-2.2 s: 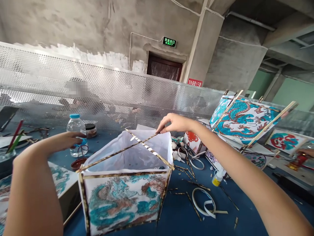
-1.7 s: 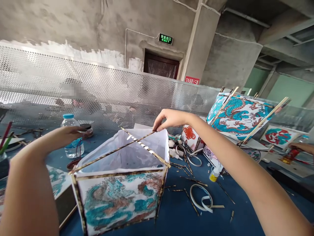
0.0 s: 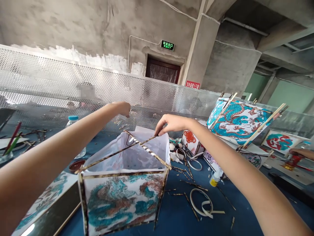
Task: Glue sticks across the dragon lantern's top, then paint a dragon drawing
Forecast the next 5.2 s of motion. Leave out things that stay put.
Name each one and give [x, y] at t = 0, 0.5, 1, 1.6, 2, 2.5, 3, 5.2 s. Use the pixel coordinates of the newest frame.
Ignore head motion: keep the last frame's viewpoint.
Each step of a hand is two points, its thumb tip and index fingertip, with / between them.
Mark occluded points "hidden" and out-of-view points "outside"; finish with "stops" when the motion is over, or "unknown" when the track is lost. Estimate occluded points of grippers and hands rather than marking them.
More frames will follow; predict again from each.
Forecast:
dark mottled bamboo stick: [118, 153] [118, 153] [119, 152] [120, 152] [123, 150] stops
left hand: [128, 118]/[129, 115] [85, 118]/[84, 115] [83, 124]/[87, 119] [97, 128]/[102, 124] [87, 127]/[92, 122] [125, 130]/[128, 129] [127, 132]/[129, 132] [103, 138]/[102, 124]
right hand: [160, 136]/[154, 137] [159, 138]/[153, 138] [157, 138]/[153, 139] [157, 139]/[152, 139] [165, 125]/[158, 125] [179, 134]/[174, 131] [178, 132]/[173, 130] [170, 136]/[164, 132]

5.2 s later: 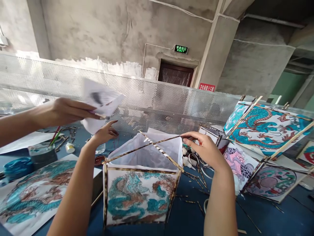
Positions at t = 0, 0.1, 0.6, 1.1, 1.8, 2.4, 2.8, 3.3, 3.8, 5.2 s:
dragon lantern with bamboo frame: [141, 184] [141, 184] [141, 184] [141, 184] [141, 184] [143, 184] [147, 183] [143, 188] [145, 193] [161, 186]
white-striped bamboo stick: [161, 151] [161, 151] [161, 151] [161, 151] [161, 151] [164, 152] [166, 153] [166, 155] [166, 155] hidden
left hand: [122, 137]/[121, 124] [117, 124]/[114, 117] unknown
right hand: [185, 139]/[179, 135] [185, 139]/[179, 135] [185, 139]/[179, 135] [182, 140]/[176, 134] [176, 176]/[168, 163] [180, 177]/[173, 153] [183, 176]/[175, 154] [209, 202]/[207, 182] [179, 215]/[180, 207] unknown

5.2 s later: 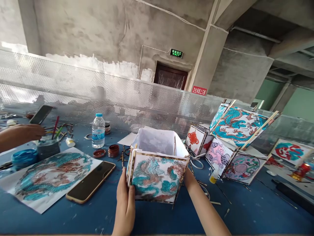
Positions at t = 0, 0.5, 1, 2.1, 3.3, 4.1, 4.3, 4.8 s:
dark mottled bamboo stick: [143, 139] [143, 139] [143, 139] [143, 139] [143, 139] [143, 139] [138, 151] [136, 156]
thin dark red string: hidden hidden hidden [134, 129] [142, 111] hidden hidden hidden
left hand: [131, 185]/[124, 170] [125, 192]/[121, 173] [121, 190]/[121, 182] [131, 113]/[137, 111] [108, 110]/[106, 107] [141, 126]/[144, 126] [139, 125]/[142, 127] [133, 122]/[134, 125]

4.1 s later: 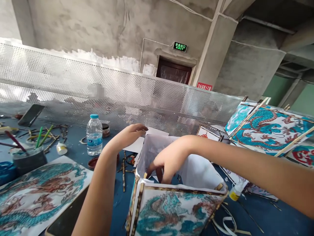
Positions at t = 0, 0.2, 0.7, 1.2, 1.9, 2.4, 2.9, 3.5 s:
dark mottled bamboo stick: [146, 175] [144, 177] [139, 188] [144, 171] [161, 117] [149, 110] [147, 150] [155, 168]
left hand: [147, 132]/[150, 132] [144, 131]/[148, 132] [136, 127]/[137, 130] [142, 128]/[145, 130] [160, 131]/[162, 131] [158, 123]/[160, 121] [140, 123]/[141, 121] [151, 163]/[166, 133]
right hand: [165, 193]/[149, 187] [159, 198]/[144, 197] [154, 193]/[139, 211] [155, 185]/[152, 192] [162, 121]/[160, 120] [147, 119]/[149, 114] [160, 146]/[153, 149] [165, 163]/[158, 167]

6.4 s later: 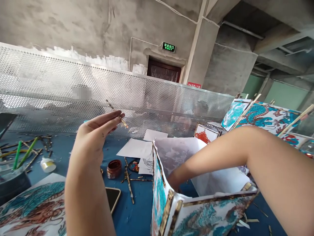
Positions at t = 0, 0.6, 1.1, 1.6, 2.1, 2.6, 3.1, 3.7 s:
dragon lantern with bamboo frame: [199, 197] [199, 197] [196, 176] [198, 177] [178, 182] [173, 172] [179, 171] [214, 209]
dark mottled bamboo stick: [118, 115] [147, 109] [171, 116] [193, 111] [186, 105] [175, 103] [179, 101] [222, 159]
left hand: [123, 118]/[120, 111] [153, 129]/[153, 117] [182, 141]/[174, 121] [206, 158]/[194, 119] [191, 146]/[186, 113] [180, 137]/[177, 109] [187, 135]/[183, 109] [214, 193]/[262, 166]

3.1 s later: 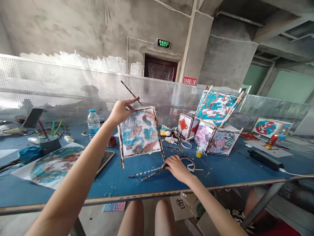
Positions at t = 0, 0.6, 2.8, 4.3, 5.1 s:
dragon lantern with bamboo frame: [139, 132] [144, 140] stops
white-striped bamboo stick: [146, 172] [211, 158] [150, 107] [145, 111] [138, 103]
dark mottled bamboo stick: [132, 93] [133, 112] [141, 103] [138, 109] [123, 99]
dark mottled bamboo stick: [153, 174] [211, 165] hidden hidden hidden
left hand: [137, 110]/[138, 98] [135, 127]/[145, 113] [122, 134]/[125, 131] [136, 110]/[139, 107] [122, 99]/[123, 97]
right hand: [166, 166]/[165, 167] [208, 171]/[205, 169] [162, 112]/[161, 112] [159, 114]/[158, 116] [178, 116]/[177, 113]

